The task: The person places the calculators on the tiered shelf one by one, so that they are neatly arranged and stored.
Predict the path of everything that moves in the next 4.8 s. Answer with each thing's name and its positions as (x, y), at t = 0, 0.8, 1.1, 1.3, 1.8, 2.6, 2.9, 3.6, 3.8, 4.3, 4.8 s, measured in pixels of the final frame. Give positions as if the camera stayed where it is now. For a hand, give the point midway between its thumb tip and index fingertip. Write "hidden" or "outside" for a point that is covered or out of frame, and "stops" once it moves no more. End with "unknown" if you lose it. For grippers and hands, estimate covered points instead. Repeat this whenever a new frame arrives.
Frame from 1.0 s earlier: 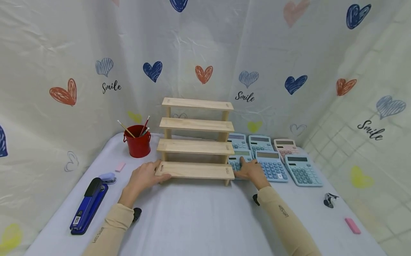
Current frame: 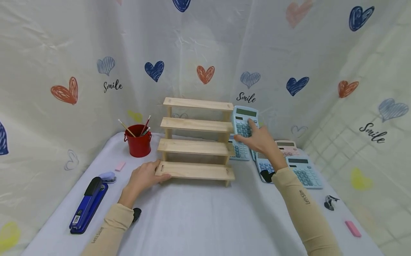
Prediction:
light blue calculator with teal keys: (246, 123) (213, 101) (207, 100) (202, 101) (187, 99) stops
right hand: (248, 126) (216, 106) (209, 104) (203, 106) (188, 103) (208, 109) (232, 115) (247, 143) (245, 146) (239, 147) (241, 145)

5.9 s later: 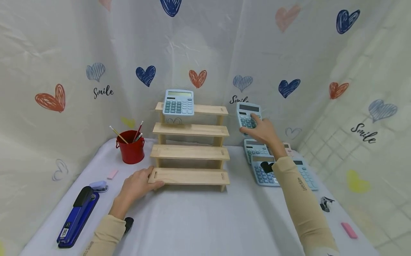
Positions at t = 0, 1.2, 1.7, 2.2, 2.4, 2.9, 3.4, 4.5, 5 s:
light blue calculator with teal keys: (250, 117) (209, 101) stops
blue calculator with darker blue keys: (265, 171) (265, 171) (265, 171) (265, 171) (265, 171) (265, 171) (269, 169) (259, 147) (229, 134)
right hand: (252, 121) (209, 103) (213, 102) (236, 123) (244, 135) (265, 156) (266, 166) (259, 145) (231, 135)

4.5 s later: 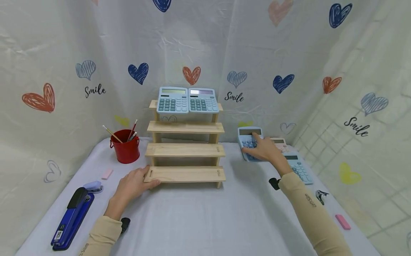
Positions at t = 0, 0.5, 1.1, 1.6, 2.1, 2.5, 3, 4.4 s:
blue calculator with darker blue keys: (252, 144) (222, 131) (195, 131) (184, 126) (172, 126) stops
right hand: (254, 141) (226, 132) (199, 129) (187, 128) (178, 130) (179, 130) (186, 132) (291, 162)

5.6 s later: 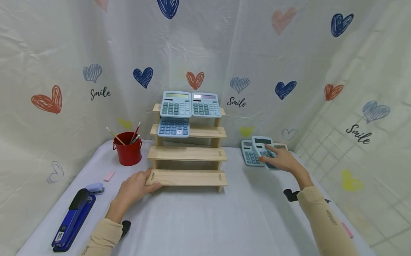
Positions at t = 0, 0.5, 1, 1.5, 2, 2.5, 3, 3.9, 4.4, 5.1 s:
light blue calculator with teal keys: (267, 152) (230, 139) (211, 134) (204, 130) stops
light blue calculator with teal keys: (251, 154) (251, 154) (251, 154) (251, 154) (251, 154) (251, 154) (251, 154) (253, 152) (251, 159) (234, 158)
right hand: (269, 152) (234, 141) (215, 135) (206, 128) (205, 126) (227, 128) (260, 153) (256, 157) (256, 163) (243, 165)

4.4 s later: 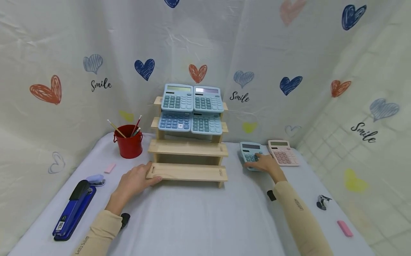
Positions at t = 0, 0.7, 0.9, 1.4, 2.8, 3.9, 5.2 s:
light blue calculator with teal keys: (253, 156) (236, 155) (220, 158) (204, 151) (172, 146) stops
right hand: (257, 159) (244, 161) (229, 165) (208, 157) (179, 152) (274, 154) (283, 162)

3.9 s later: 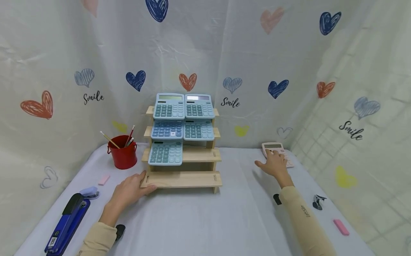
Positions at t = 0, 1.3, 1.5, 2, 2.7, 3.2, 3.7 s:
pink calculator: (277, 154) (270, 157) (268, 158) (253, 154) (215, 164) (202, 158) (197, 153)
right hand: (267, 156) (277, 164) (274, 165) (260, 160) (227, 172) (209, 166) (200, 157)

